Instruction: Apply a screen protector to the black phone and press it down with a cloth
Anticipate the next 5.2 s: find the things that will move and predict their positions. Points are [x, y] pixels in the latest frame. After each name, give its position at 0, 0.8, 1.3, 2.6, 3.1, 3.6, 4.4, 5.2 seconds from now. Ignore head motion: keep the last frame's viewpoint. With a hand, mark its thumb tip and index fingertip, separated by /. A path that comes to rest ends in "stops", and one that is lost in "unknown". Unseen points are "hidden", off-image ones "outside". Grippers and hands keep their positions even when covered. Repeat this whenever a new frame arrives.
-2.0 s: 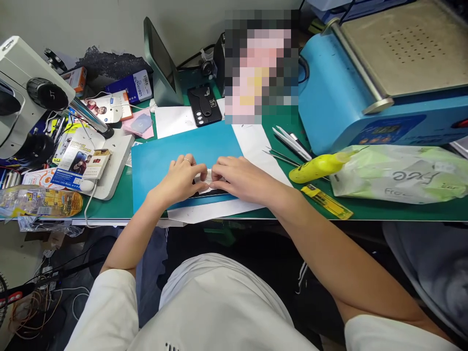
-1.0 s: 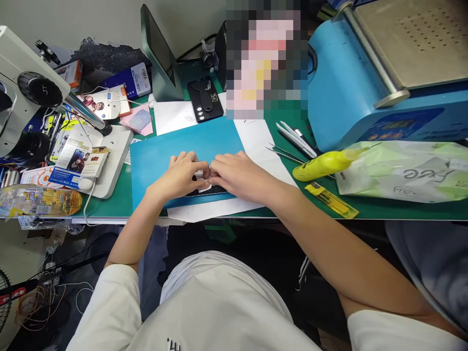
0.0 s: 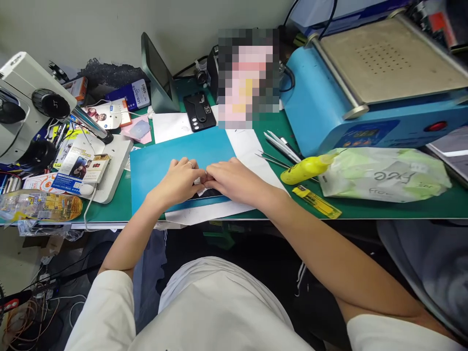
white cleaning cloth: [203, 186] [205, 187] [207, 191] [200, 194] [195, 198] [194, 198] [198, 196] [200, 201]
left hand: [203, 184]/[202, 187] [206, 186]/[202, 190] [205, 188]/[205, 194] [195, 191]/[196, 196] [192, 194]/[192, 200] [193, 195]/[192, 200] [197, 192]/[196, 198] [198, 194]/[196, 201]
right hand: [206, 181]/[210, 186] [207, 183]/[213, 189] [211, 185]/[216, 191] [201, 187]/[205, 193] [197, 190]/[202, 196] [196, 190]/[202, 196] [199, 189]/[204, 193] [202, 193]/[208, 199]

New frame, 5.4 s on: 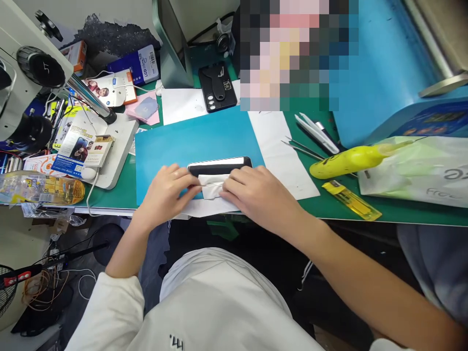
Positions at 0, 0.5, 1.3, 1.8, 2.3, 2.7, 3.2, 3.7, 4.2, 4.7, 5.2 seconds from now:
white cleaning cloth: [211, 185] [211, 174] [209, 180] [203, 183] [211, 183] [247, 161] [207, 163] [253, 169] [211, 172] [225, 173] [220, 165]
left hand: [200, 186]/[196, 191] [188, 200]/[192, 196] [171, 193]/[175, 186] [166, 187]/[170, 181] [169, 186]/[173, 180] [168, 186]/[172, 179] [167, 185]/[172, 178] [171, 187]/[176, 178] [205, 199]/[214, 175] [234, 196]/[231, 173] [210, 187]/[223, 176]
right hand: [222, 188]/[227, 194] [186, 211]/[190, 178] [185, 222]/[188, 183] [186, 230]/[183, 191] [190, 229]/[190, 189] [206, 197]/[224, 156] [171, 205]/[190, 162] [206, 207]/[229, 165] [178, 203]/[184, 174] [204, 199]/[195, 181] [215, 201]/[212, 181]

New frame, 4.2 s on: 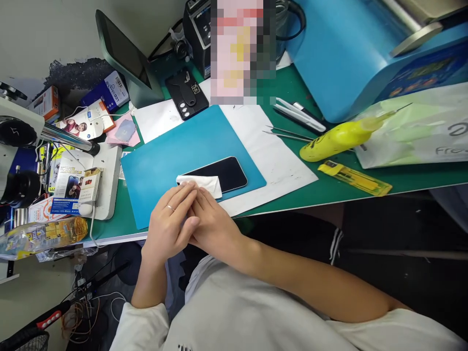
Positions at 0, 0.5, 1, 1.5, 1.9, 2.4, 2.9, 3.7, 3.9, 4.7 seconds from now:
white cleaning cloth: [200, 186] [213, 184] [206, 178] [211, 179] [211, 170] [213, 173] [196, 179] [199, 181] [199, 183] [209, 187]
left hand: [198, 218]/[201, 191] [226, 209]/[220, 182] [200, 204]/[211, 190] [210, 199]/[216, 189] [202, 196]/[213, 184] [207, 181]/[205, 180] [201, 185]/[201, 185] [202, 188]/[201, 190] stops
right hand: [177, 222]/[176, 193] [200, 215]/[187, 197] [209, 216]/[202, 197] [218, 207]/[211, 196] [220, 206]/[211, 195] [217, 182]/[217, 182] [204, 188]/[210, 187] [202, 191]/[210, 190] [203, 191]/[209, 190] [208, 187]/[220, 190]

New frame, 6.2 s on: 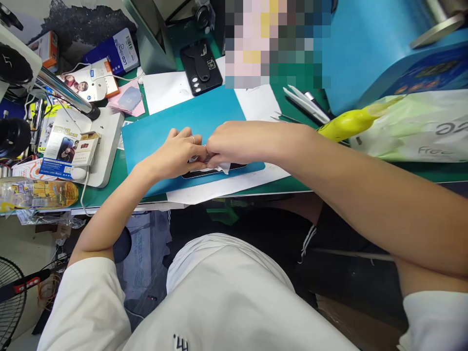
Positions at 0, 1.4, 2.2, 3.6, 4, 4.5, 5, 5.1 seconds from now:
white cleaning cloth: [214, 164] [214, 167] [214, 162] [198, 165] [194, 160] [192, 153] [201, 148] [223, 146]
left hand: [207, 165]/[199, 168] [207, 170]/[202, 168] [208, 166]/[199, 165] [185, 187]/[184, 181] [204, 207]/[204, 181] [220, 194]/[204, 152] [213, 175]/[213, 143] [214, 172]/[216, 147]
right hand: [211, 165]/[223, 167] [210, 168]/[225, 167] [206, 169]/[230, 159] [192, 209]/[186, 182] [188, 194]/[179, 174] [185, 193]/[173, 168] [210, 195]/[201, 182] [214, 191]/[209, 183]

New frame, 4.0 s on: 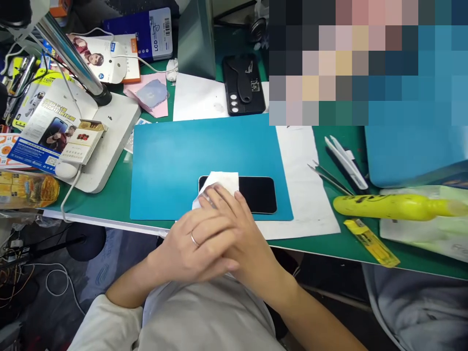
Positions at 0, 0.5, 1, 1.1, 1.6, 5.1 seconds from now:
white cleaning cloth: [219, 187] [220, 179] [238, 181] [267, 187] [267, 185] [244, 176]
left hand: [239, 266]/[245, 232] [246, 239]/[238, 184] [245, 217]/[254, 179] [245, 212]/[252, 181] [226, 219]/[256, 198] [279, 222]/[264, 184]
right hand: [203, 226]/[196, 198] [198, 222]/[191, 191] [239, 242]/[230, 223] [250, 243]/[244, 229] [227, 226]/[247, 183] [234, 217]/[228, 180]

